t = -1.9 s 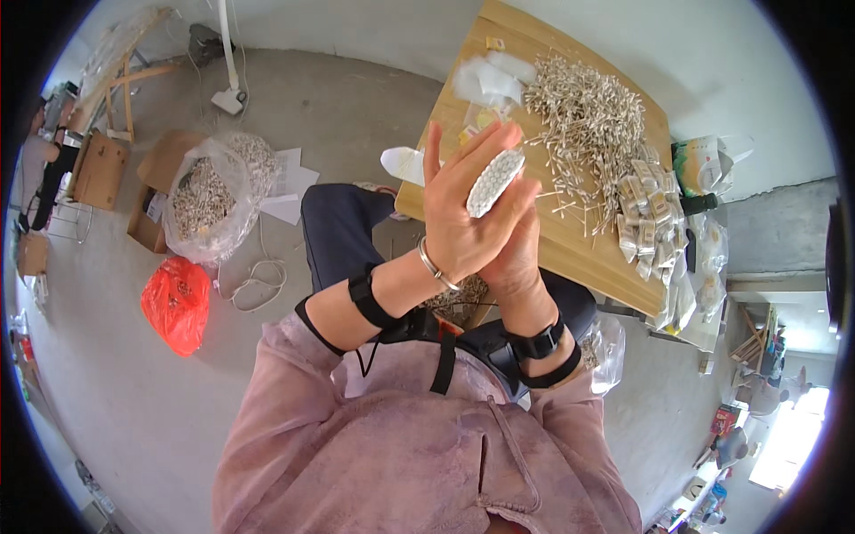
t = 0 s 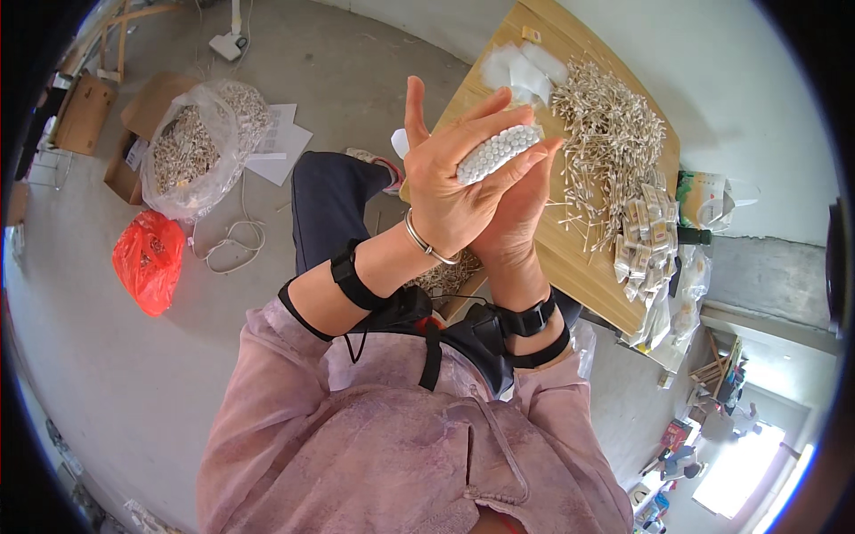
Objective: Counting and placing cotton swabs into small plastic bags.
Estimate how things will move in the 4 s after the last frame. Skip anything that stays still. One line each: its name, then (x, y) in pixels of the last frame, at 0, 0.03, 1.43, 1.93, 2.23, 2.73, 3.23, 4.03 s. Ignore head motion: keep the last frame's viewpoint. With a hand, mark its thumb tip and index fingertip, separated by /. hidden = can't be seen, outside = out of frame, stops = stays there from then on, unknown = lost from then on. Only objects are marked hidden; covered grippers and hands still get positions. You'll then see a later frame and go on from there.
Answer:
bundle of cotton swabs: (498, 154) (498, 154) (497, 253) (526, 196) (527, 194) (538, 198) (539, 190) (524, 166)
left hand: (532, 152)/(526, 122) (531, 151)/(524, 120) (476, 280)/(507, 252) (520, 258)/(558, 152) (584, 236)/(556, 153) (576, 212)/(574, 176) (589, 208)/(582, 177) (575, 179)/(572, 149)
right hand: (555, 142)/(493, 109) (556, 141)/(491, 108) (467, 201)/(457, 167) (537, 154)/(517, 160) (580, 159)/(528, 159) (592, 164)/(539, 170) (583, 141)/(550, 157) (560, 143)/(527, 125)

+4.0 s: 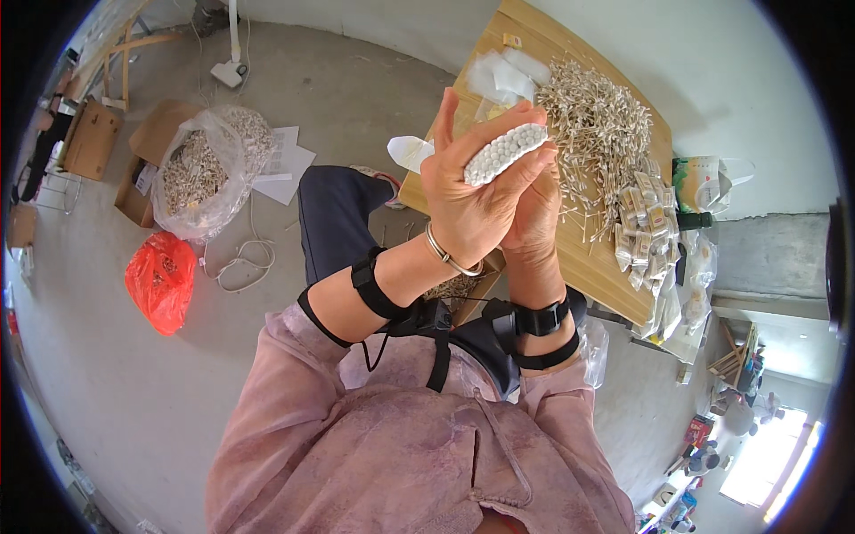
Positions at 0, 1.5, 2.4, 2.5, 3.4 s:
bundle of cotton swabs: (505, 154) (492, 174) (495, 167) (497, 168) (495, 183)
small clear plastic bag with yellow and red label: hidden (505, 174) (489, 168) (489, 168) (496, 182)
left hand: (547, 152)/(539, 125) (497, 179)/(506, 113) (462, 111)/(479, 150) (462, 113)/(475, 149) (489, 144)/(492, 132)
right hand: (541, 133)/(508, 120) (515, 138)/(495, 139) (529, 141)/(531, 154) (527, 143)/(527, 156) (534, 158)/(525, 163)

